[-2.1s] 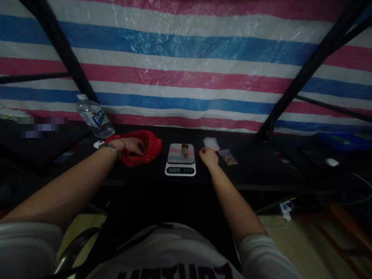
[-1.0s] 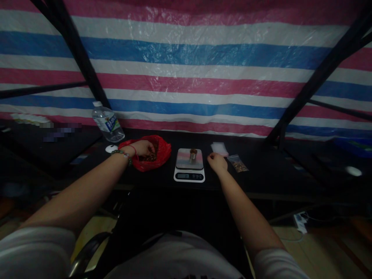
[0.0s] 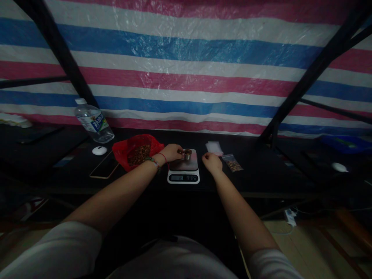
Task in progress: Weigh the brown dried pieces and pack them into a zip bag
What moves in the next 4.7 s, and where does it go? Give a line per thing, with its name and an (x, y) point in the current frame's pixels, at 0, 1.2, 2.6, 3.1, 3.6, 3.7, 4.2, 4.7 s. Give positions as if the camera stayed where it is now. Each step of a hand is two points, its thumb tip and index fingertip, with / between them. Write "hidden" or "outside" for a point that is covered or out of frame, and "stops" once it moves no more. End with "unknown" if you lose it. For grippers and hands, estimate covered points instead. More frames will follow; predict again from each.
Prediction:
left hand: (185, 157)/(183, 155) (174, 150)/(178, 147) (178, 159)/(178, 156) (176, 161)/(177, 159) (176, 158)/(177, 157) (176, 157)/(177, 157) (177, 155)/(176, 154) (176, 158)/(177, 157)

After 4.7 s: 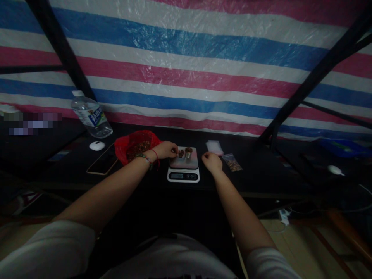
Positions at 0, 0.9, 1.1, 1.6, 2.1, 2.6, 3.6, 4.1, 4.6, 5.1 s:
small clear zip bag: (214, 146) (214, 146) (214, 146) (214, 146) (214, 146) (214, 146) (212, 147) (205, 145) (171, 167) (164, 164)
left hand: (176, 155)/(178, 155) (178, 156)/(178, 155) (176, 156)/(178, 155) (163, 145)/(165, 144) (142, 149)/(142, 152) (144, 146)/(145, 147) (163, 164)/(165, 164) (165, 163)/(166, 155) (166, 165)/(168, 163) (160, 161)/(159, 162)
right hand: (204, 156)/(203, 157) (204, 156)/(203, 157) (204, 156)/(203, 158) (204, 156)/(203, 157) (204, 156)/(203, 158) (212, 152)/(215, 149) (214, 149)/(214, 148) (206, 140)/(203, 140) (175, 169)/(176, 171) (169, 166)/(170, 170)

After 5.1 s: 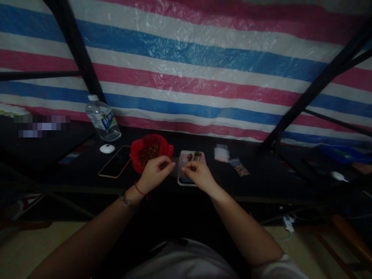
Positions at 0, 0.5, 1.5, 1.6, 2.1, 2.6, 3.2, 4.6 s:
small clear zip bag: (178, 167) (181, 174) (183, 173) (182, 173) (183, 177) (182, 180) (176, 184) (183, 175)
left hand: (174, 164)/(172, 165) (182, 172)/(182, 178) (176, 176)/(176, 182) (177, 177)/(176, 184) (180, 176)/(180, 182) (180, 179)/(180, 171) (174, 172)/(178, 171) (182, 189)/(183, 166)
right hand: (182, 169)/(183, 173) (180, 176)/(184, 179) (189, 173)/(188, 175) (189, 174)/(184, 173) (184, 176)/(178, 171) (186, 172)/(181, 170) (192, 170)/(187, 170) (181, 184)/(178, 174)

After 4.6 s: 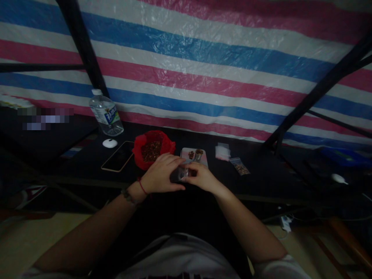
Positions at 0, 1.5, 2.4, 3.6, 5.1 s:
long brown dried pieces: (199, 154) (185, 161) (181, 170) (167, 159) hidden
small clump of brown dried pieces: (191, 154) (191, 154) (191, 154) (191, 154) (175, 159)
small clear zip bag: (184, 171) (177, 166) (181, 170) (166, 158) (172, 166)
left hand: (183, 185)/(185, 162) (183, 173)/(180, 163) (185, 177)/(182, 167) (176, 162)/(168, 150) (179, 168)/(177, 156)
right hand: (182, 180)/(180, 170) (185, 171)/(187, 161) (188, 172)/(182, 165) (212, 158)/(209, 148) (177, 163)/(171, 162)

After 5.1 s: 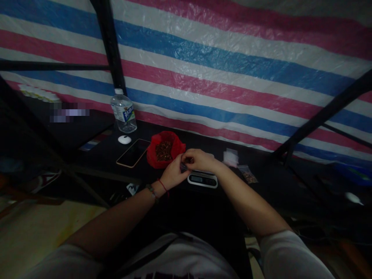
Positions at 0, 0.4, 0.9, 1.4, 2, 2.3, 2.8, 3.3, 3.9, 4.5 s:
long brown dried pieces: hidden hidden (192, 173) (194, 177) (198, 180) (199, 176) (197, 179) (197, 183) (199, 180) (223, 167)
small clump of brown dried pieces: (187, 160) (190, 165) (194, 172) (198, 175) (203, 181) (203, 177) (201, 179) (200, 183) (203, 181) (226, 168)
small clear zip bag: (183, 167) (185, 168) (193, 172) (196, 175) (199, 176) (200, 173) (198, 177) (198, 181) (200, 177) (223, 162)
left hand: (190, 170)/(189, 157) (191, 172)/(190, 156) (199, 183)/(196, 159) (200, 185)/(199, 182) (196, 171)/(195, 170) (194, 168)/(193, 167) (196, 170)/(194, 171) (197, 174)/(196, 176) (195, 172)/(194, 173) (194, 168)/(193, 160)
right hand: (188, 164)/(183, 163) (188, 168)/(183, 169) (200, 173)/(197, 175) (203, 170)/(202, 169) (205, 168)/(205, 169) (205, 168)/(205, 169) (200, 172)/(199, 172) (199, 174)/(197, 176) (204, 171)/(203, 172) (226, 163)/(226, 159)

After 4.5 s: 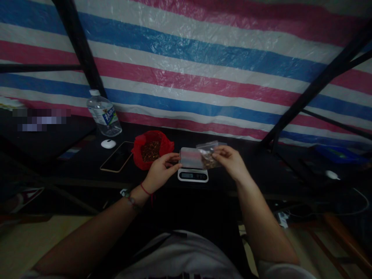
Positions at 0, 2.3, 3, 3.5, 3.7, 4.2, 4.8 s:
long brown dried pieces: (209, 161) (230, 164) stops
small clump of brown dried pieces: (212, 162) (233, 165) stops
small clear zip bag: (209, 156) (230, 163) stops
handful of brown dried pieces: hidden (148, 152) (150, 150) (150, 148) (154, 146) (148, 153) (149, 154)
left hand: (181, 165)/(180, 158) (131, 147)/(142, 145) (131, 147)/(139, 142) (137, 147)/(140, 144) (140, 147)/(140, 143) unknown
right hand: (213, 156)/(213, 153) (146, 158)/(146, 153) (149, 156)/(147, 149) (149, 154)/(148, 146) (154, 152)/(153, 144) (147, 157)/(145, 157) (148, 159)/(144, 158)

